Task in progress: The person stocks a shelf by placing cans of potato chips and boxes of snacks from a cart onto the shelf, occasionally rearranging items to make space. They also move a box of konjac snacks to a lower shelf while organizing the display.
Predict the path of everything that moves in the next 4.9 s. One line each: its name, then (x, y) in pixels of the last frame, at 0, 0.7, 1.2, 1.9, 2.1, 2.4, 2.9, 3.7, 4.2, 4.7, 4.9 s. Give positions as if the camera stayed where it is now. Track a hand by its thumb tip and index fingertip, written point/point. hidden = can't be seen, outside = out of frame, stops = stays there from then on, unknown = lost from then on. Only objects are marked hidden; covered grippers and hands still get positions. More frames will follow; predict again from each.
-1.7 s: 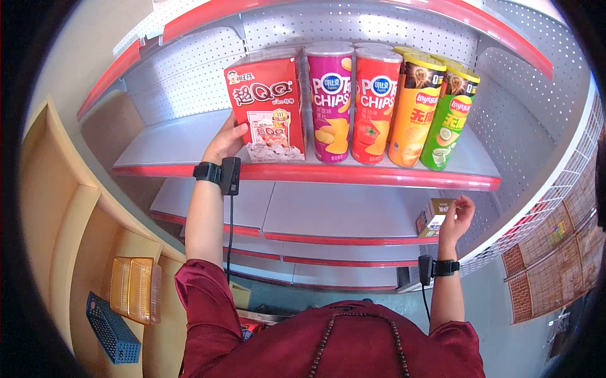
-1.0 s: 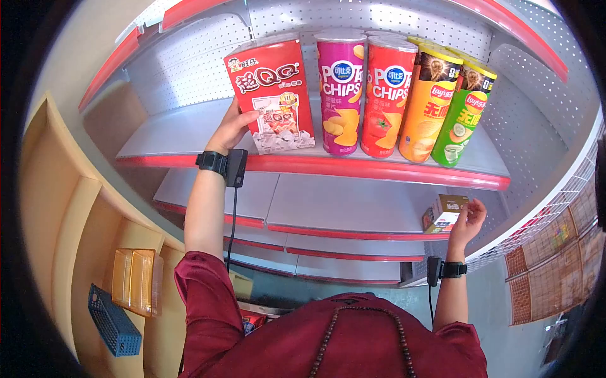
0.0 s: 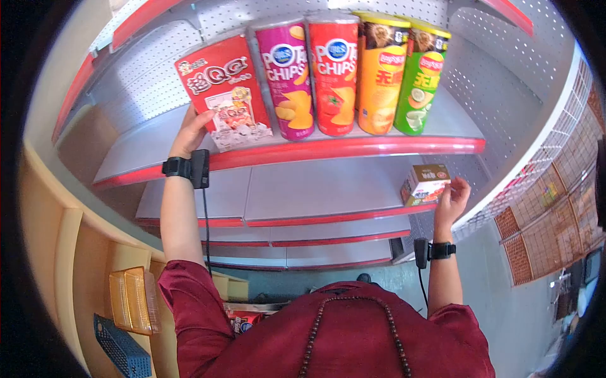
red konjac snack box: (225, 93) (182, 102) (154, 128) (283, 220) (348, 210) (367, 181) (384, 176) (398, 178) (400, 176) (406, 171) (405, 171)
left hand: (211, 110)/(210, 91) (200, 131)/(174, 115) (175, 157)/(149, 140) (252, 233)/(259, 217) (312, 253)/(306, 201) (343, 203)/(330, 167) (368, 191)/(356, 167) (385, 203)/(371, 171) (389, 198)/(374, 171) (392, 179)/(391, 159) (390, 178)/(389, 160)
right hand: (447, 184)/(455, 177) (454, 187)/(462, 179) (442, 179)/(449, 173) (440, 189)/(446, 182) (443, 195)/(448, 187) (443, 197)/(452, 183) (431, 190)/(441, 171) stops

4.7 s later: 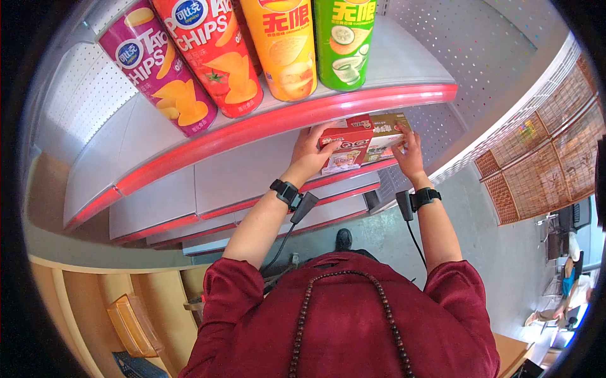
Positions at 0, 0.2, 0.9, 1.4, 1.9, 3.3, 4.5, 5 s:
red konjac snack box: (346, 145) (344, 144) (258, 168) (180, 197) stops
brown and white snack box: (387, 136) (385, 136) (304, 153) (215, 180) (220, 180) stops
green Lay's chips can: (344, 40) (344, 40) (344, 40) (344, 40) (344, 40) (288, 169) (346, 149) (371, 137)
green Lay's chips can: hidden hidden hidden hidden outside outside (411, 142) hidden
left hand: (339, 145)/(333, 121) (336, 144)/(331, 121) (248, 167)/(234, 153) (164, 189)/(155, 187) (165, 194)/(153, 188) (379, 167)/(314, 79) (348, 165)/(336, 137) (376, 144)/(369, 123)
right hand: (396, 148)/(399, 125) (396, 146)/(399, 125) (312, 139)/(319, 131) (213, 171)/(226, 153) (248, 183)/(255, 157) (343, 158)/(350, 79) (399, 162)/(405, 141) (381, 123)/(383, 109)

